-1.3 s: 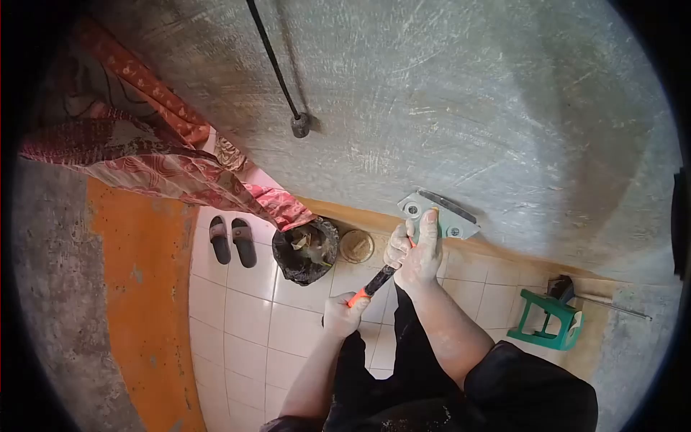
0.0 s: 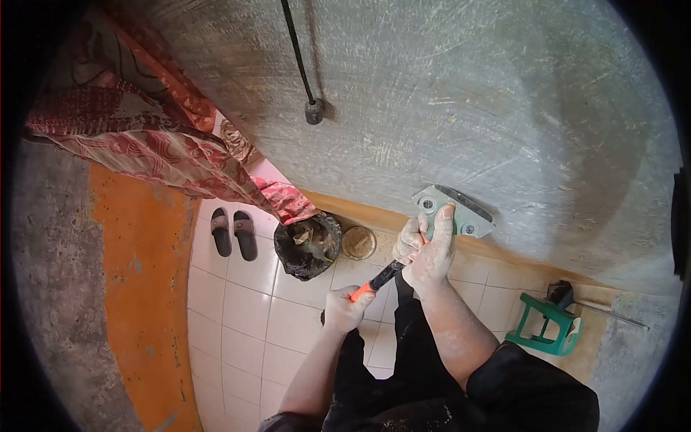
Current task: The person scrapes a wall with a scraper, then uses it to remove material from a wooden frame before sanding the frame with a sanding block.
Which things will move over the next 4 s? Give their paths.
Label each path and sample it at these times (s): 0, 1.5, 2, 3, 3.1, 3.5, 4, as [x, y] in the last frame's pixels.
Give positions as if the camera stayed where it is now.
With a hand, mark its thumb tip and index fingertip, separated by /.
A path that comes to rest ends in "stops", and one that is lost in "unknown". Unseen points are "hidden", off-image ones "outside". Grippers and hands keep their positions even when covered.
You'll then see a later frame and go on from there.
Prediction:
scraper with orange and black handle: [391, 271] [428, 285] [451, 295] [448, 288] [444, 286] stops
left hand: [375, 295]/[365, 303] [399, 321]/[410, 322] [453, 351]/[439, 330] [449, 328]/[445, 312] [447, 327]/[443, 311] stops
right hand: [450, 207]/[426, 229] [451, 227]/[432, 237] [451, 227]/[433, 231] [450, 229]/[429, 227] [446, 225]/[423, 224] stops

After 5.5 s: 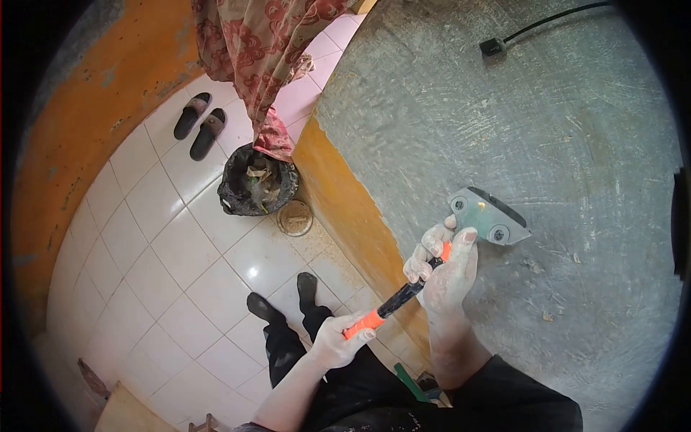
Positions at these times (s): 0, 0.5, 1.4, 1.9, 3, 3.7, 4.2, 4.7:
scraper with orange and black handle: [408, 292] [408, 293] [380, 274] [380, 279] [371, 269] [379, 273] [369, 259] [363, 257]
left hand: [374, 331]/[374, 315] [374, 331]/[373, 314] [363, 318]/[365, 323] [364, 321]/[363, 333] [355, 311]/[355, 324] [362, 316]/[364, 327] [351, 300]/[358, 315] [352, 294]/[357, 319]
right hand: [474, 226]/[447, 216] [480, 229]/[450, 218] [407, 208]/[389, 210] [404, 210]/[392, 213] [397, 204]/[387, 209] [405, 207]/[391, 209] [390, 193]/[378, 195] [372, 192]/[364, 196]

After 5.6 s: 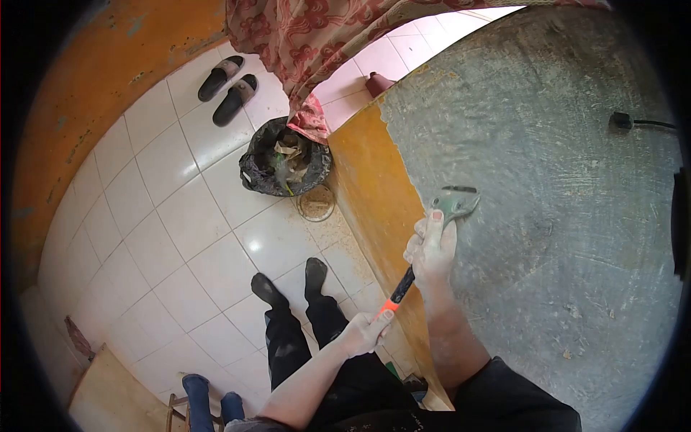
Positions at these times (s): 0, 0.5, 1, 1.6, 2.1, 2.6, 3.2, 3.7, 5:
scraper with orange and black handle: [409, 276] [400, 251] [375, 195] [361, 186] [353, 174] [355, 188] [351, 173] [365, 189] [330, 142]
left hand: [389, 306]/[381, 335] [380, 285]/[374, 315] [363, 253]/[366, 249] [348, 238]/[353, 247] [335, 229]/[341, 243] [336, 235]/[338, 252] [332, 226]/[334, 244] [341, 248]/[346, 257] [286, 149]/[285, 166]
right hand: [437, 209]/[434, 219] [426, 180]/[421, 194] [396, 133]/[377, 136] [381, 120]/[366, 129] [380, 110]/[363, 118] [380, 122]/[367, 132] [377, 107]/[363, 117] [385, 126]/[377, 133] [378, 86]/[375, 105]

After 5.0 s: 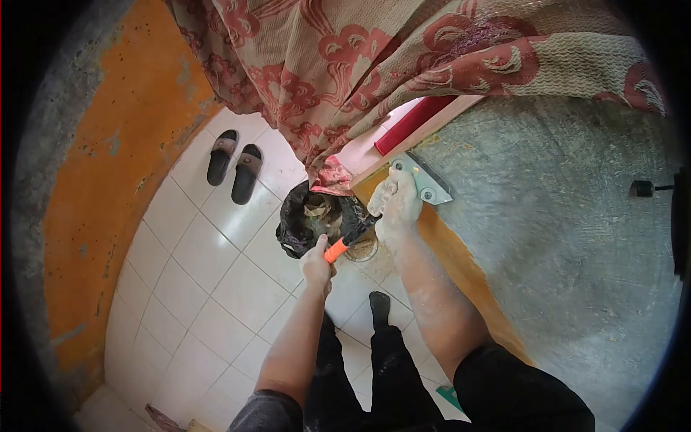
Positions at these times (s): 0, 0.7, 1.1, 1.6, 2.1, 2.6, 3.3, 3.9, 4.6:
scraper with orange and black handle: [365, 226] [366, 220] [370, 214] [371, 222] [378, 215] [387, 242] [392, 243] [396, 247] [394, 252]
left hand: [324, 234]/[329, 251] [322, 229]/[326, 247] [323, 225]/[326, 242] [325, 236]/[331, 255] [322, 226]/[328, 246] [331, 256]/[340, 271] [337, 256]/[341, 278] [334, 261]/[340, 284] [335, 269]/[342, 290]
right hand: [393, 164]/[398, 188] [394, 161]/[398, 179] [406, 150]/[410, 177] [409, 159]/[413, 184] [427, 142]/[430, 170] [423, 176]/[427, 200] [434, 172]/[437, 197] [436, 177]/[440, 199] [428, 182]/[434, 205]

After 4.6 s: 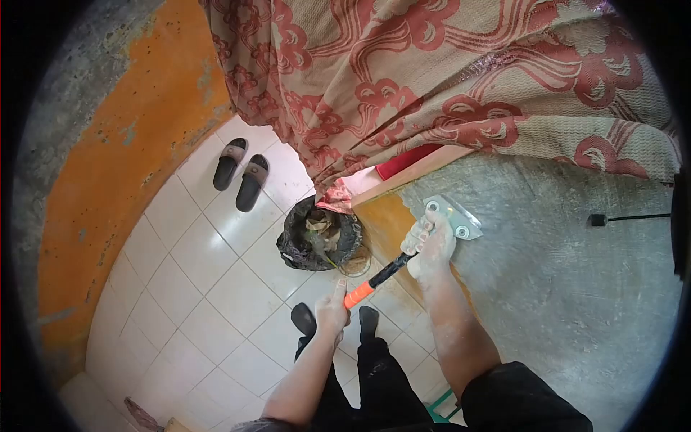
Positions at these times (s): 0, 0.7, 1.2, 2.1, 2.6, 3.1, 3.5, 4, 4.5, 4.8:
scraper with orange and black handle: [395, 265] [385, 249] [388, 254] [396, 256] [394, 254] [412, 284] [414, 279] [422, 278] [410, 276] [403, 275]
left hand: [341, 277]/[345, 296] [331, 257]/[336, 277] [335, 263]/[335, 283] [339, 264]/[340, 285] [338, 263]/[342, 288] [369, 326]/[365, 325] [414, 355]/[398, 330] [419, 319]/[427, 315] [405, 317]/[414, 315] [396, 317]/[403, 315]
right hand: [429, 210]/[432, 228] [426, 197]/[428, 215] [432, 197]/[432, 219] [439, 200]/[438, 222] [439, 193]/[439, 215] [450, 227]/[446, 230] [414, 226]/[409, 227] [426, 222]/[406, 227] [419, 220]/[398, 224] [417, 220]/[396, 223]

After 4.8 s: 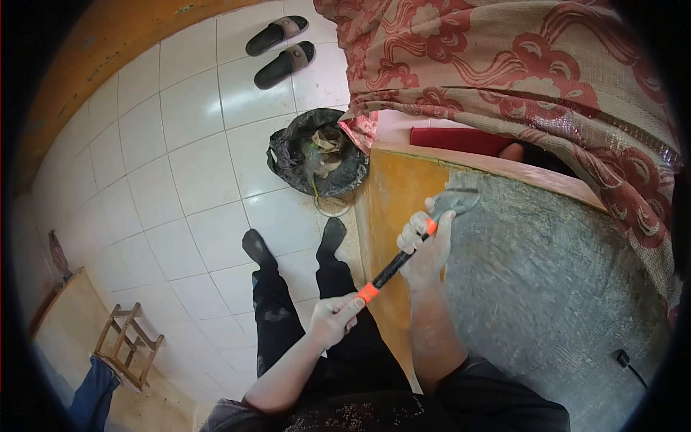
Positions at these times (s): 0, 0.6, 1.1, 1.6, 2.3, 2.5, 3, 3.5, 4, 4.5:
scraper with orange and black handle: [398, 260] [392, 247] [392, 255] [391, 242] [398, 245] [395, 253] [394, 243] [398, 249] [398, 235] [397, 249]
left hand: [360, 300]/[367, 300] [355, 284]/[361, 293] [354, 290]/[360, 301] [356, 277]/[359, 289] [353, 284]/[355, 298] [350, 292]/[350, 305] [351, 283]/[349, 301] [355, 289]/[354, 301] [355, 275]/[356, 286] [356, 289]/[355, 306]
right hand: [453, 213]/[429, 201] [453, 197]/[427, 185] [450, 205]/[425, 196] [456, 190]/[427, 177] [463, 200]/[435, 188] [459, 207]/[434, 195] [460, 197]/[433, 183] [468, 199]/[441, 185] [463, 188]/[438, 174] [459, 195]/[432, 185]

